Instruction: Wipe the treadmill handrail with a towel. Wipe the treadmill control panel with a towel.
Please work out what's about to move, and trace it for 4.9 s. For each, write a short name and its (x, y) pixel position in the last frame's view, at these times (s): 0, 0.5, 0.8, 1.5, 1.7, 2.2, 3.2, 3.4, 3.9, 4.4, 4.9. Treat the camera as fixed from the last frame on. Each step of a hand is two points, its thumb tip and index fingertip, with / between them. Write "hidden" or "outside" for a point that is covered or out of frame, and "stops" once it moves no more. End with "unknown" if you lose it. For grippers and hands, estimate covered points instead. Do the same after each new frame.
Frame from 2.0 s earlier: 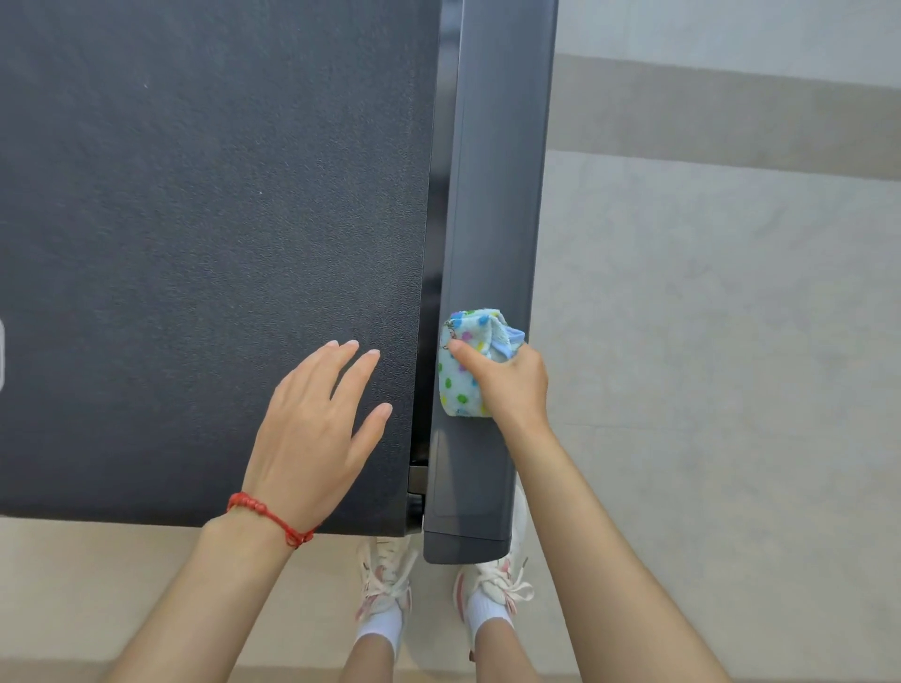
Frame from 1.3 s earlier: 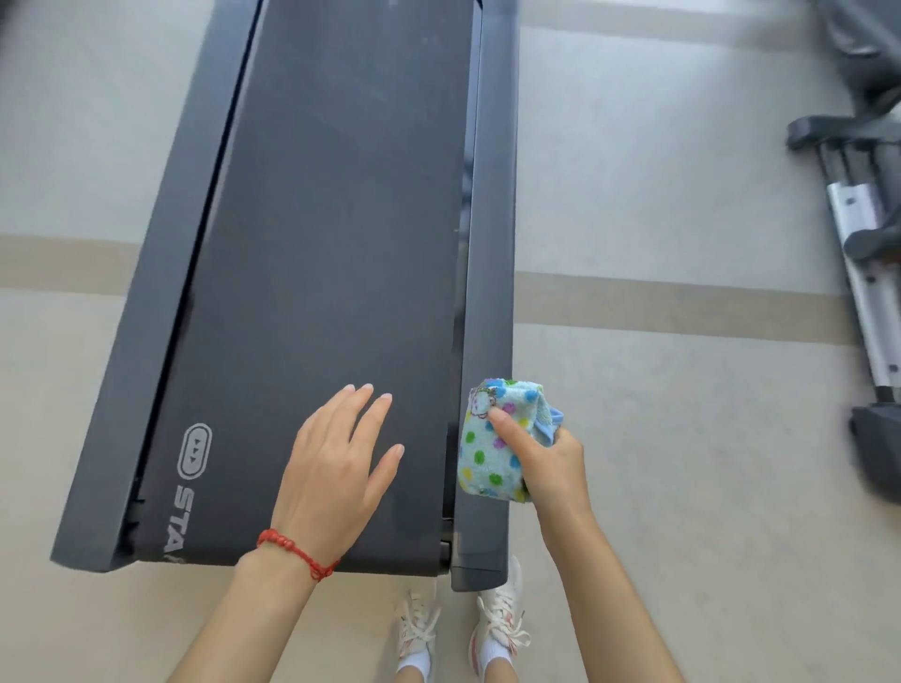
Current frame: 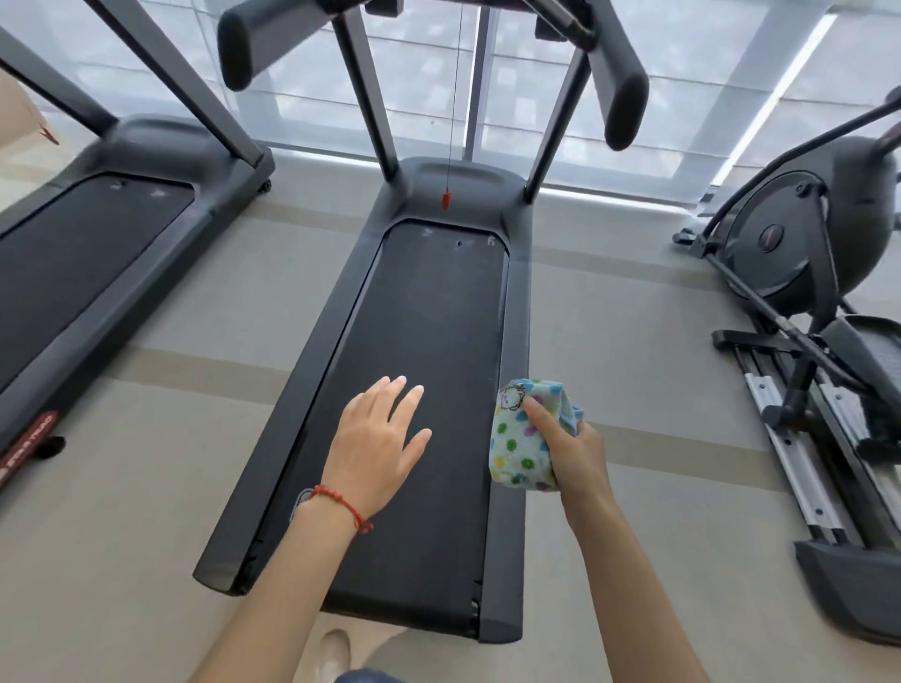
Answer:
light blue polka-dot towel: (529, 434) (410, 367) (410, 322) (500, 129) (510, 63) outside outside outside outside outside outside
left hand: (422, 426)/(410, 400) (306, 357)/(309, 335) (319, 318)/(323, 302) (418, 141)/(412, 142) (425, 92)/(417, 97) outside/(422, 1) outside outside outside outside outside
right hand: (523, 399)/(530, 405) (412, 336)/(428, 344) (412, 296)/(426, 305) (501, 115)/(503, 129) (509, 44)/(510, 76) outside outside outside outside outside outside

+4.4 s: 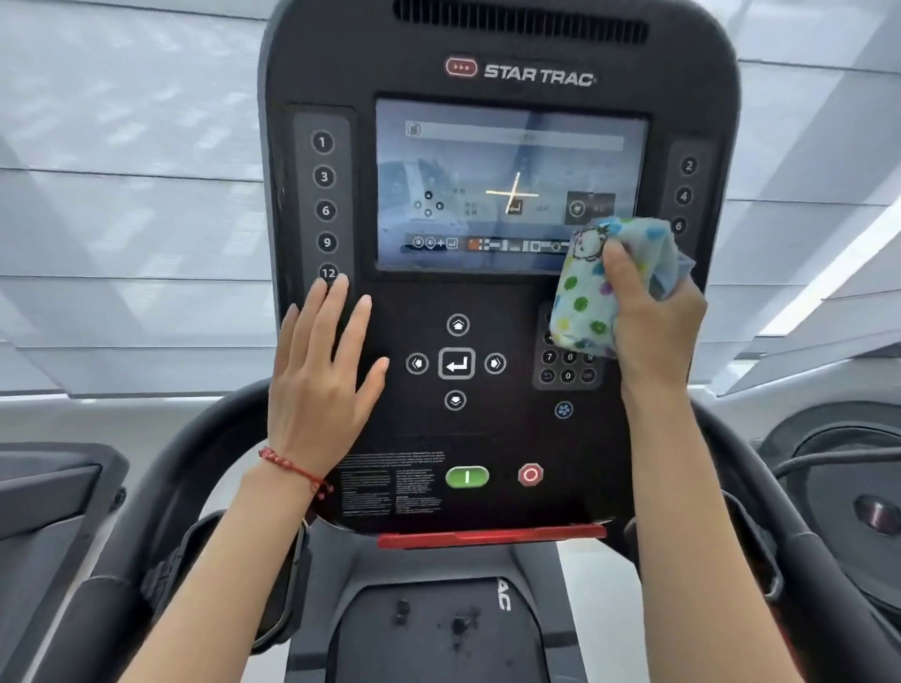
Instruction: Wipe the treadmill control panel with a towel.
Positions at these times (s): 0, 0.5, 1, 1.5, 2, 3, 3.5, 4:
light blue polka-dot towel: (608, 280) (535, 222) (409, 196) (402, 169) (655, 151) (642, 201) (437, 213) (463, 333)
left hand: (376, 345)/(358, 294) (375, 344)/(357, 291) (375, 344)/(357, 292) (375, 342)/(355, 291) (374, 343)/(356, 291) (373, 343)/(355, 292) (376, 342)/(356, 291) (345, 382)/(335, 339)
right hand: (604, 242)/(619, 248) (512, 184)/(551, 201) (375, 159)/(420, 178) (374, 117)/(427, 152) (683, 91)/(701, 133) (663, 153)/(676, 189) (418, 181)/(458, 199) (454, 305)/(478, 314)

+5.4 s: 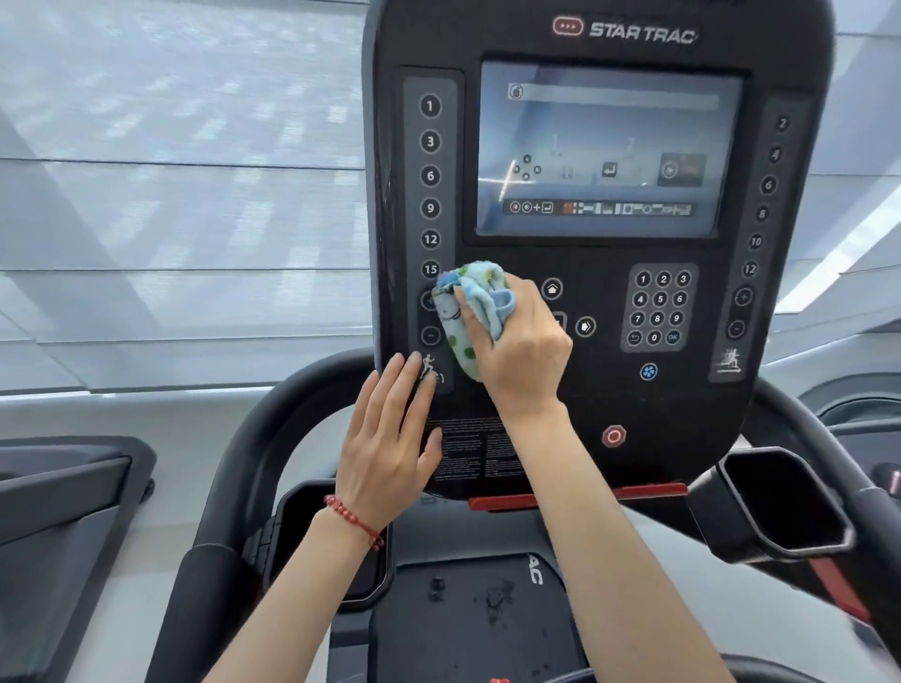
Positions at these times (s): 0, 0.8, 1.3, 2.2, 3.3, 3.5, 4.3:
light blue polka-dot towel: (472, 310) (501, 355) (676, 376) (730, 404) (705, 302) (706, 290) (798, 60)
left hand: (429, 412)/(426, 365) (444, 362)/(436, 313) (444, 363)/(434, 313) (526, 379)/(530, 332) (598, 339)/(596, 292) (598, 339)/(600, 292) (637, 328)/(643, 278)
right hand: (466, 284)/(497, 279) (505, 332)/(525, 330) (692, 350)/(692, 370) (756, 381)/(753, 390) (712, 274)/(717, 288) (719, 260)/(720, 273) (848, 5)/(850, 24)

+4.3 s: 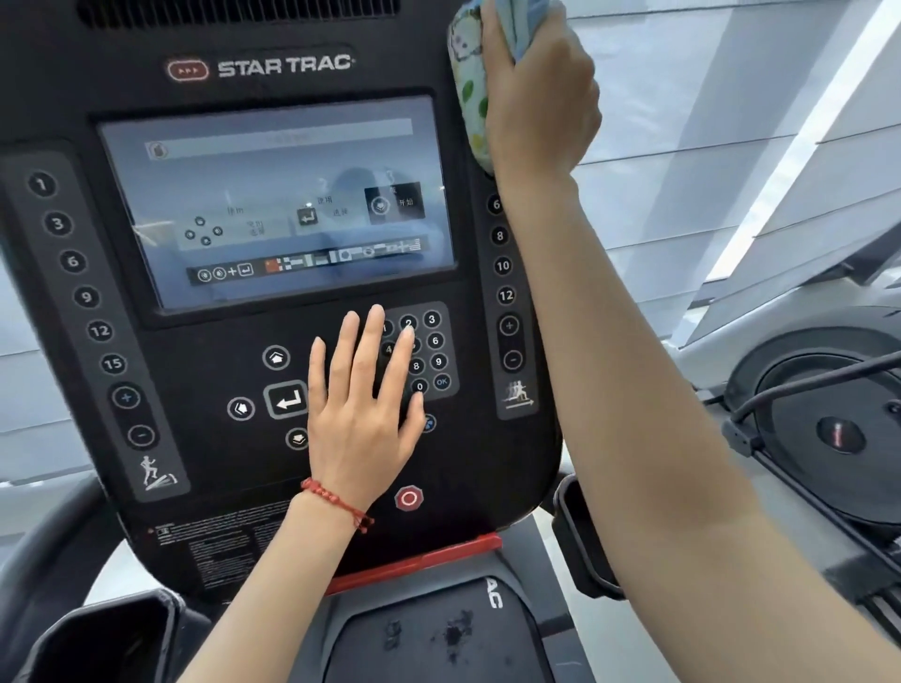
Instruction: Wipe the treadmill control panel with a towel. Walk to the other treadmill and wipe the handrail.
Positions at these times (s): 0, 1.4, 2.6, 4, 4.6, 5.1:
light blue polka-dot towel: (486, 63) (610, 597) hidden hidden hidden hidden
left hand: (410, 375)/(399, 322) (466, 541)/(469, 469) unknown
right hand: outside/(530, 17) (630, 547)/(636, 573) unknown

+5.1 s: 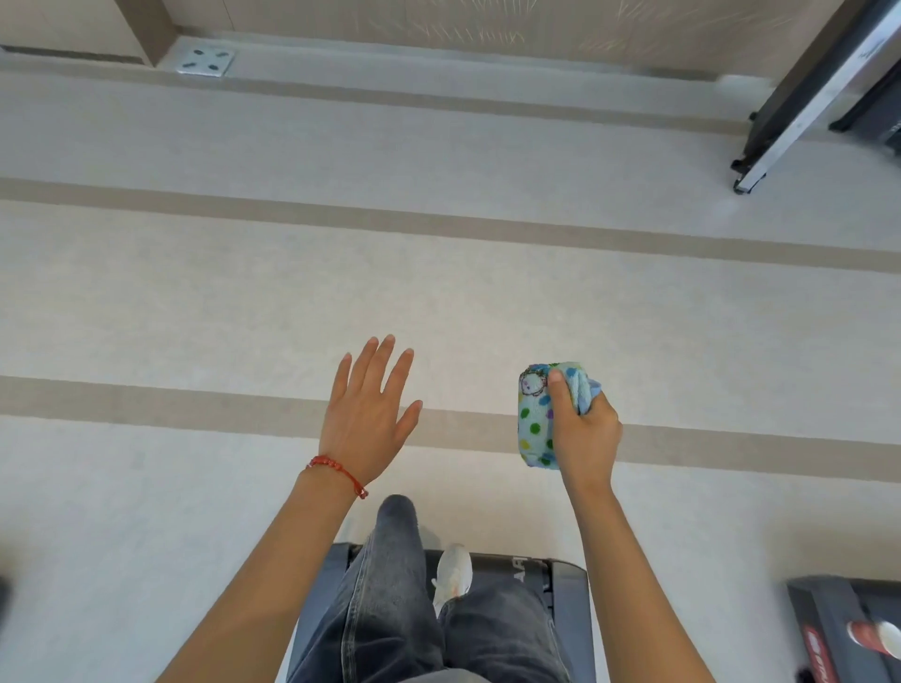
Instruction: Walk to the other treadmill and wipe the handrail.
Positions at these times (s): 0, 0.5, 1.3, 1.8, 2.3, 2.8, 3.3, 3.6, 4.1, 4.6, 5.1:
light blue polka-dot towel: (550, 411) (533, 332) (593, 292) (691, 299) (776, 295) outside outside outside outside outside outside
left hand: (415, 396)/(401, 357) (444, 307)/(437, 283) (536, 255)/(534, 244) (663, 241)/(668, 234) (754, 234)/(762, 234) (895, 270)/(897, 269) outside outside outside outside outside
right hand: (558, 372)/(558, 396) (541, 304)/(539, 320) (608, 272)/(600, 286) (716, 287)/(698, 299) (806, 289)/(785, 299) outside outside outside outside outside outside

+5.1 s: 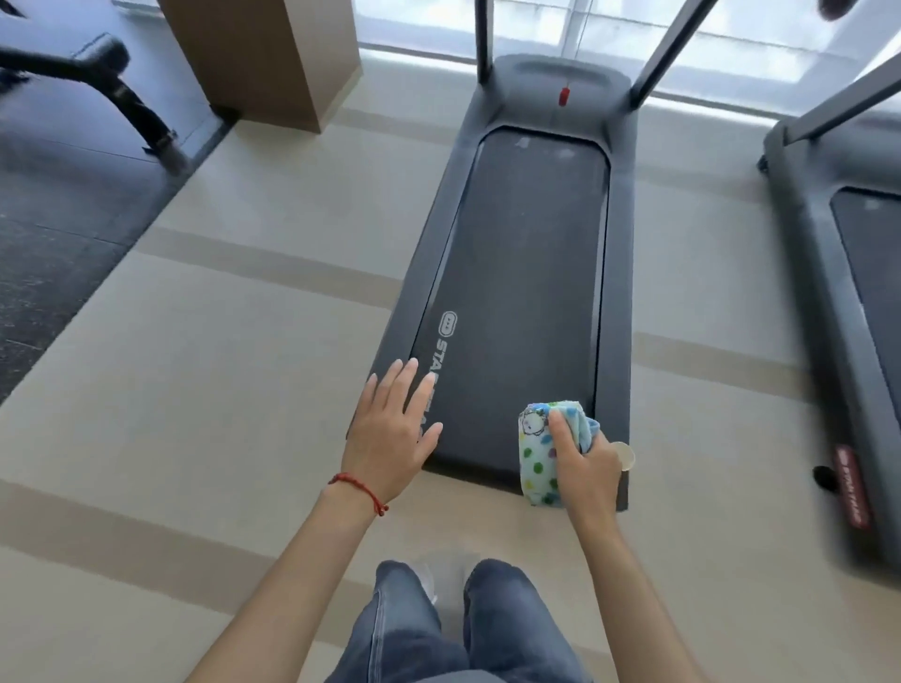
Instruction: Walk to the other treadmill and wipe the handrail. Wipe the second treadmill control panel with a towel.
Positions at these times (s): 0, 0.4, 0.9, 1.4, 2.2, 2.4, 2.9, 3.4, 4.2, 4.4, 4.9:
light blue polka-dot towel: (550, 451) (593, 361) (628, 259) (628, 153) outside outside outside outside outside outside outside
left hand: (435, 419)/(424, 381) (490, 334)/(482, 305) (532, 231)/(519, 207) (546, 132)/(536, 118) outside outside outside outside outside outside outside
right hand: (554, 408)/(556, 432) (601, 325)/(598, 344) (637, 227)/(632, 247) (639, 124)/(634, 144) outside outside outside outside outside outside outside

